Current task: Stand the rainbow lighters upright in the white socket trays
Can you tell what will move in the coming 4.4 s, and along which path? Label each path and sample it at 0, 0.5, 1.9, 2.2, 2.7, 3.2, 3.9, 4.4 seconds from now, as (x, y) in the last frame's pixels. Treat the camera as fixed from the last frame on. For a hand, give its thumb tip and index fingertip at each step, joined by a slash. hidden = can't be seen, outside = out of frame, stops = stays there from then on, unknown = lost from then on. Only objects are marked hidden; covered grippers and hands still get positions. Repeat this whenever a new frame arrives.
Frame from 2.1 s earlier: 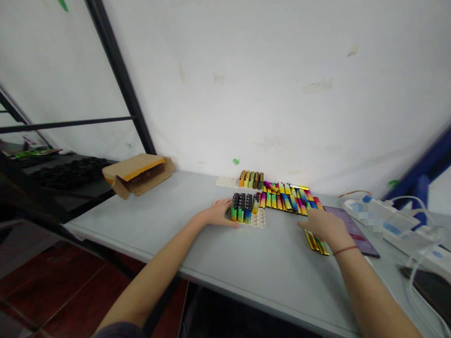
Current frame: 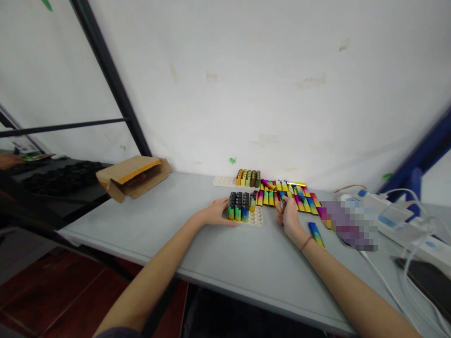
rainbow lighter: (283, 205) (265, 203) hidden hidden hidden hidden hidden hidden
blue rainbow lighter: (316, 235) (316, 235) (316, 235) (303, 228) (291, 209) (283, 203) (277, 204) hidden
right hand: (284, 196)/(284, 207) (261, 205)/(260, 202) unknown

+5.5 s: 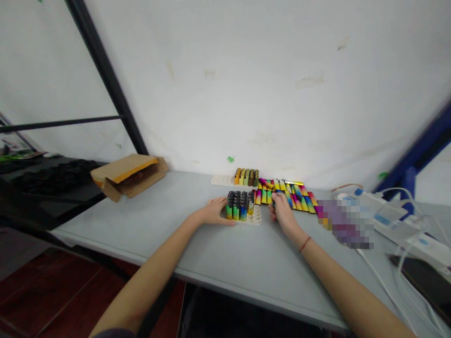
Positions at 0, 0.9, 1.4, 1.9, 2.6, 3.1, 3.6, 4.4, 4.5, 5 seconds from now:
blue rainbow lighter: (273, 205) (252, 209) stops
pink rainbow lighter: (322, 217) (322, 217) hidden hidden (299, 235) (273, 205) (270, 201) (272, 200) (271, 199) (271, 203)
right hand: (274, 191)/(273, 200) (258, 210)/(254, 202) (310, 214)/(313, 216) unknown

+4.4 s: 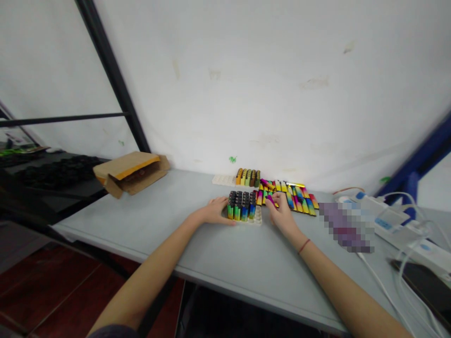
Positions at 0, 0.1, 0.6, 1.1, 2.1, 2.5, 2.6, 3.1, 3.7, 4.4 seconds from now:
pink rainbow lighter: (273, 201) (272, 200) (272, 204) (276, 202) (281, 206) (282, 206) (283, 206) (263, 212) (252, 213) (252, 212)
right hand: (266, 199)/(272, 200) (265, 200)/(272, 198) (271, 195)/(272, 202) (276, 192)/(273, 202) (283, 194)/(280, 208) (284, 195)/(281, 208) (284, 194)/(281, 208) (261, 202)/(261, 208) (255, 213)/(253, 206) (256, 212)/(252, 206)

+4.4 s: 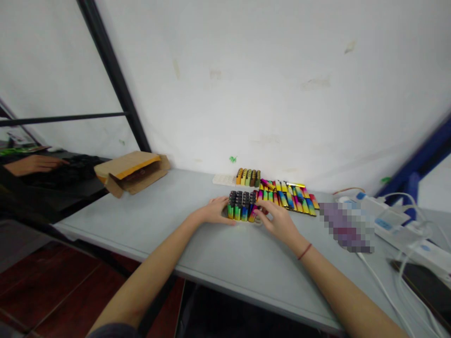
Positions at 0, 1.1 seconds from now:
white socket tray with rainbow lighters: (245, 212) (234, 210)
pink rainbow lighter: (252, 212) (240, 210)
left hand: (235, 225)/(235, 201) (224, 221)/(229, 198)

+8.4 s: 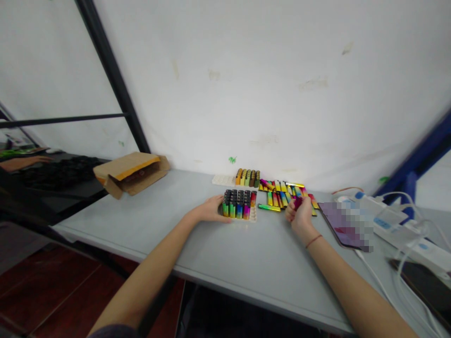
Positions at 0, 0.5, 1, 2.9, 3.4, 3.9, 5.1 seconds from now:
magenta rainbow lighter: (297, 203) (296, 203) (271, 199) (253, 202) stops
right hand: (301, 195)/(298, 205) (298, 191)/(293, 205) (264, 200)/(265, 198) (265, 211)/(267, 210) (266, 204)/(264, 198) (278, 197)/(275, 210) (277, 194)/(272, 207)

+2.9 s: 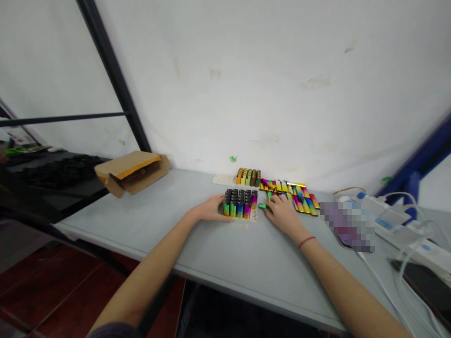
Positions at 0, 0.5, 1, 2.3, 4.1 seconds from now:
green rainbow lighter: (264, 207) (271, 201) (278, 206) (276, 205) (255, 204)
right hand: (266, 210)/(268, 209) (267, 204)/(265, 198) (279, 197)/(276, 209) (278, 194)/(273, 206) (292, 199)/(297, 204)

